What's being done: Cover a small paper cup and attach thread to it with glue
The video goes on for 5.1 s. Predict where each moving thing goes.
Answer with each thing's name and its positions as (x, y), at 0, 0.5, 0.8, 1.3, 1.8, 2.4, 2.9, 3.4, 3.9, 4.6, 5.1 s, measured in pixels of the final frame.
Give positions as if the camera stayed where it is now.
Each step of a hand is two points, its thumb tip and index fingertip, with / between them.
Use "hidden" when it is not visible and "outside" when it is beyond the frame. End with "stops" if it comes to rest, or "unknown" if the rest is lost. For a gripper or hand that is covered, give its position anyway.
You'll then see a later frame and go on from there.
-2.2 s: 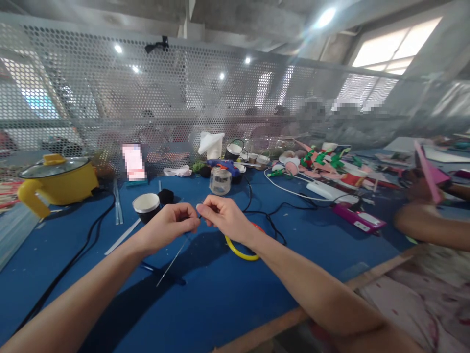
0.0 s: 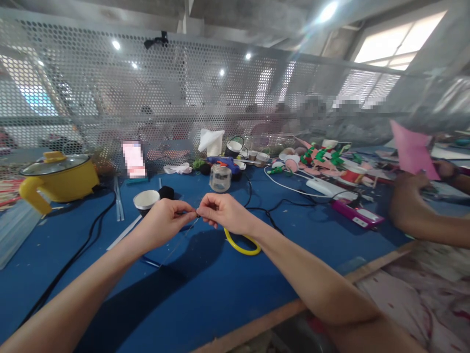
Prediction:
thin silver wire wrapped with black thread: (181, 241) (184, 241) (187, 246) (183, 241) (191, 240) (192, 243) (192, 242) (190, 244) (191, 238) (192, 242) (195, 245)
right hand: (194, 211)/(202, 215) (194, 209)/(202, 215) (197, 206)/(201, 211) (195, 205)/(205, 212) (203, 195)/(200, 206) (200, 196)/(201, 209) (199, 201)/(199, 207) (198, 202)/(202, 208) stops

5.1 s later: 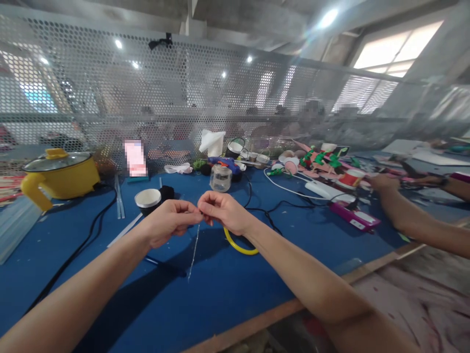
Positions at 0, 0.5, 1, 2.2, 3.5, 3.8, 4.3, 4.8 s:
thin silver wire wrapped with black thread: (196, 242) (196, 242) (194, 238) (198, 236) (199, 232) (199, 232) (197, 229) (194, 252)
left hand: (206, 215)/(197, 219) (206, 217)/(200, 219) (205, 216)/(197, 220) (202, 205)/(193, 212) (196, 203)/(188, 207) (197, 203)/(188, 207) (194, 200)/(186, 204) (205, 222)/(201, 226)
right hand: (199, 203)/(201, 208) (196, 203)/(204, 210) (196, 204)/(204, 209) (202, 193)/(196, 218) (213, 181)/(212, 188) (201, 193)/(196, 214) (217, 176)/(219, 187) (197, 212)/(197, 215)

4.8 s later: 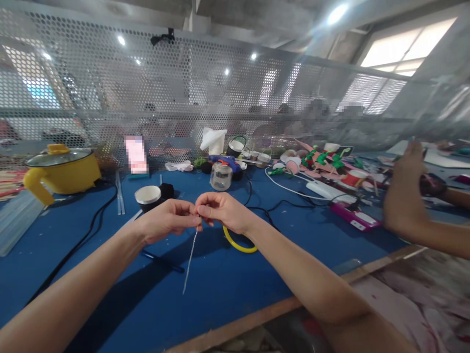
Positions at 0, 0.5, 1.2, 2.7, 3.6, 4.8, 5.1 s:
thin silver wire wrapped with black thread: (192, 249) (189, 237) (189, 235) (192, 235) stops
right hand: (196, 209)/(196, 212) (195, 206)/(201, 211) (196, 203)/(199, 208) (196, 198)/(202, 206) (197, 195)/(202, 205) (195, 202)/(203, 209) (195, 201)/(205, 208)

